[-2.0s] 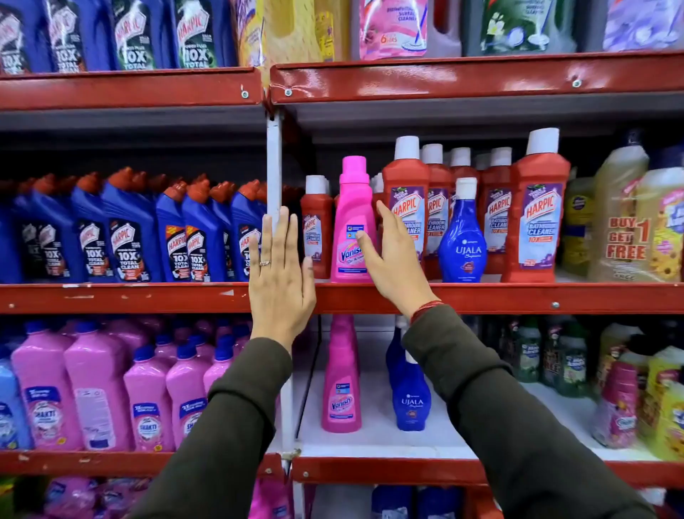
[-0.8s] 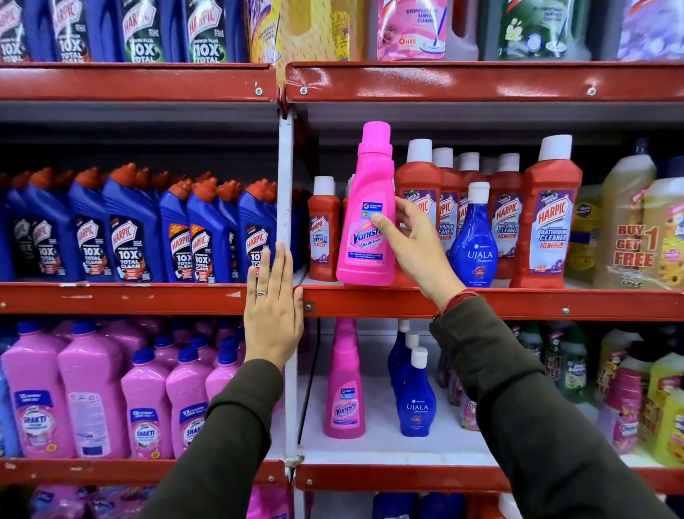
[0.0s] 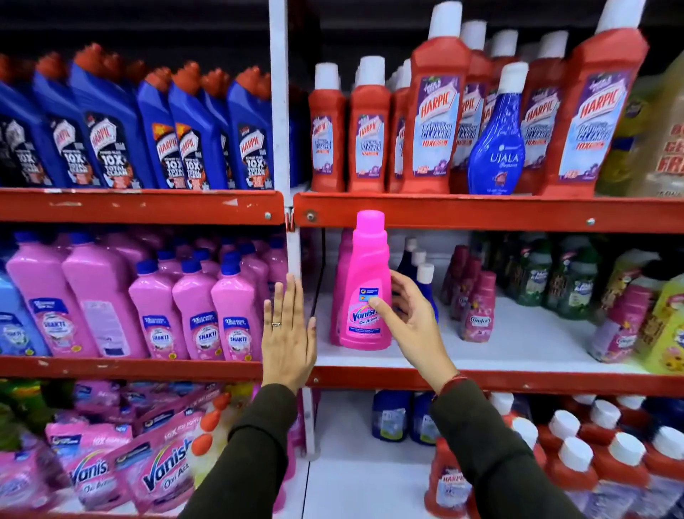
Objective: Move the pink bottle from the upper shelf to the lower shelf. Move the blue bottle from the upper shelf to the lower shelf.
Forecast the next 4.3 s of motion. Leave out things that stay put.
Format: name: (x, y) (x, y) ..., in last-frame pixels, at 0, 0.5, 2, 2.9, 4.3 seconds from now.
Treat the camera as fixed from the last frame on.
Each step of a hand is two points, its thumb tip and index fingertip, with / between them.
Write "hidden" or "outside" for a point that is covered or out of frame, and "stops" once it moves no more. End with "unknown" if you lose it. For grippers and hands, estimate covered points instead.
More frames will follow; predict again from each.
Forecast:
pink Vanish bottle: (367, 284) (352, 307) stops
blue Ujala bottle: (499, 139) (499, 139) (499, 139) (505, 137) (437, 316)
left hand: (306, 314)/(290, 279) (308, 343)/(290, 312) (389, 227)/(372, 184) (405, 184)/(389, 143) (362, 340)/(346, 306)
right hand: (374, 300)/(381, 273) (358, 323)/(366, 301) (472, 230)/(503, 192) (514, 146)/(517, 117) (446, 325)/(447, 300)

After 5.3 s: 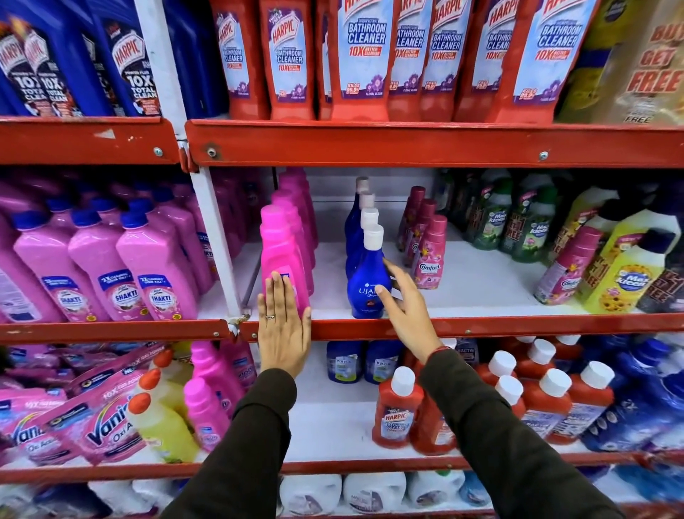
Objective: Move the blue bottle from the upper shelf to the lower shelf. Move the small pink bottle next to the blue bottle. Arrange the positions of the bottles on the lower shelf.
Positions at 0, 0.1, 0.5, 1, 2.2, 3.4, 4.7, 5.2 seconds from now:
small pink Comfort bottle: (568, 268) (568, 268) (568, 268) (581, 258) (466, 273) (447, 279) stops
left hand: (301, 305)/(276, 274) (301, 308)/(275, 278) (368, 302)/(347, 267) (383, 304)/(366, 269) (383, 303)/(367, 269) (456, 302)/(428, 266) (442, 283)/(421, 269) (360, 294)/(342, 271)
right hand: (381, 287)/(384, 260) (382, 287)/(384, 261) (442, 286)/(445, 265) (553, 260)/(597, 245) (454, 268)/(477, 255) (470, 276)/(448, 274) (470, 279)/(451, 273) (417, 284)/(407, 271)

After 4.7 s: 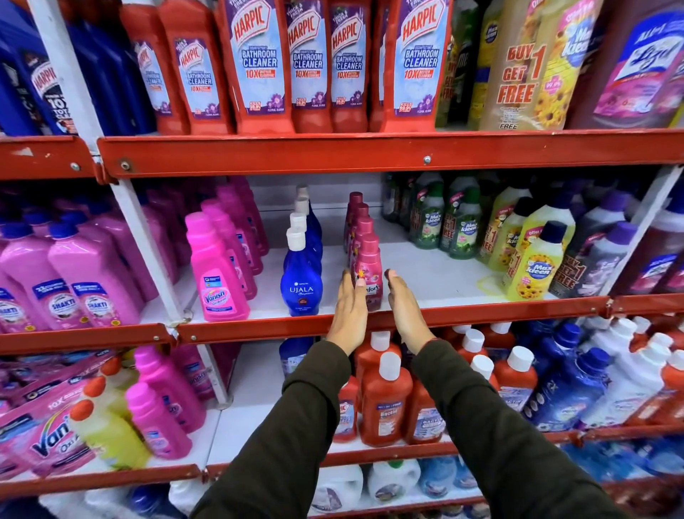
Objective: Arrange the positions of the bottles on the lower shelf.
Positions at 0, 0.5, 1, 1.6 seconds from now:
left hand: (362, 279)/(349, 267) (281, 291)/(269, 271) (283, 279)/(279, 272) (274, 286)/(270, 272)
right hand: (389, 274)/(376, 270) (337, 280)/(333, 269) (319, 283)/(304, 280) (324, 283)/(322, 273)

